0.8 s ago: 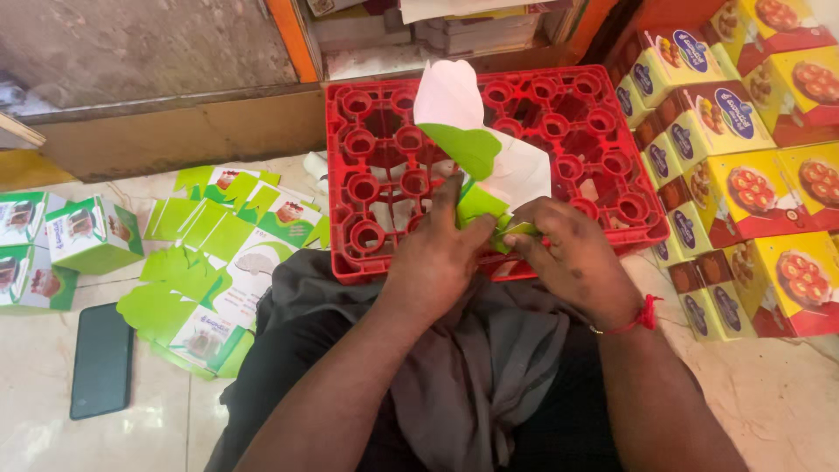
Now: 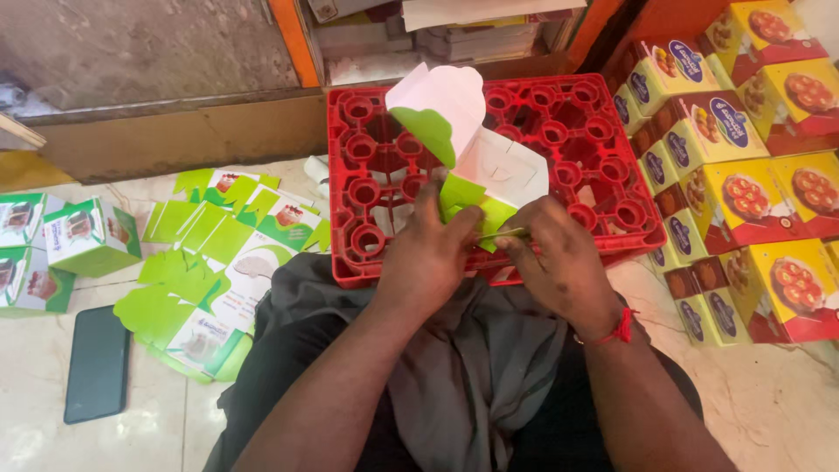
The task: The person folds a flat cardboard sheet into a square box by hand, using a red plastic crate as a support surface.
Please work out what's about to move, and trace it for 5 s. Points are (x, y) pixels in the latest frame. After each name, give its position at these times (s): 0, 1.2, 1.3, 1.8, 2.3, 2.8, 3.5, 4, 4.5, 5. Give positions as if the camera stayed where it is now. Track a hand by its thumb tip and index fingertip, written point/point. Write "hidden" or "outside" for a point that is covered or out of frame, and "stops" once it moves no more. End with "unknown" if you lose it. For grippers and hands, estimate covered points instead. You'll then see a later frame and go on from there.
green and white cardboard box: (485, 177) (510, 166) (505, 167) (501, 172) (499, 174) (473, 164) (461, 156) (489, 164) stops
left hand: (474, 237)/(480, 211) (484, 235)/(497, 214) (483, 232)/(493, 212) (474, 230)/(484, 205) (474, 236)/(484, 212) (475, 209)/(432, 185) (456, 201)/(393, 150) (506, 235)/(470, 183) (482, 224)/(467, 181) (486, 227)/(478, 189)
right hand: (501, 241)/(510, 230) (527, 213)/(534, 211) (519, 218)/(528, 213) (515, 215)/(534, 210) (523, 217)/(535, 193) (485, 255)/(488, 208) (496, 214)/(513, 167) (506, 213)/(542, 179) (504, 225)/(534, 185) (504, 227)/(534, 187)

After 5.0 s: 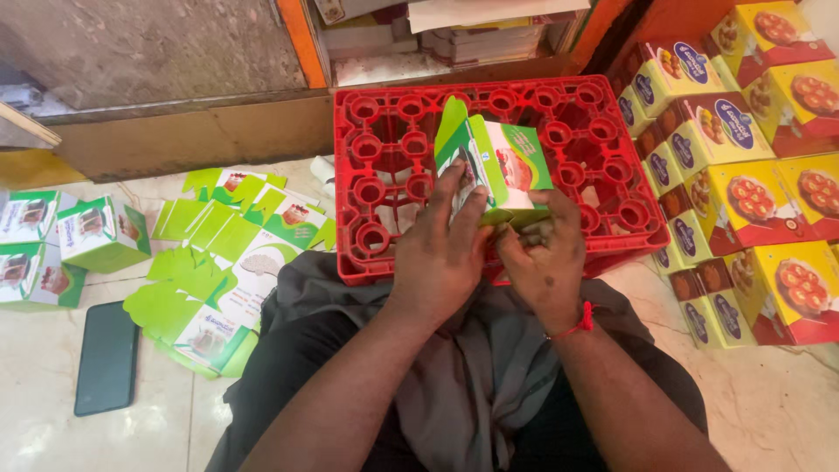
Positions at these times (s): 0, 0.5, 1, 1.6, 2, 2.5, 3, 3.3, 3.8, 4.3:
green and white cardboard box: (496, 168) (487, 206) (514, 223) (513, 223) (516, 220) (488, 241) (486, 246) (485, 243) (506, 221) (509, 218)
left hand: (489, 228)/(480, 190) (455, 204)/(441, 170) (477, 218)/(480, 185) (484, 229)/(480, 198) (461, 239)/(464, 186) (478, 235)/(460, 186) (466, 217)/(451, 183) (437, 205)/(437, 176) (482, 239)/(479, 197) (514, 269)/(487, 189)
right hand: (506, 228)/(536, 189) (536, 226)/(558, 178) (534, 228)/(541, 181) (541, 234)/(542, 182) (518, 243)/(538, 183) (501, 288)/(508, 224) (489, 297)/(505, 208) (479, 288)/(501, 207) (549, 229)/(541, 182) (567, 214)/(543, 181)

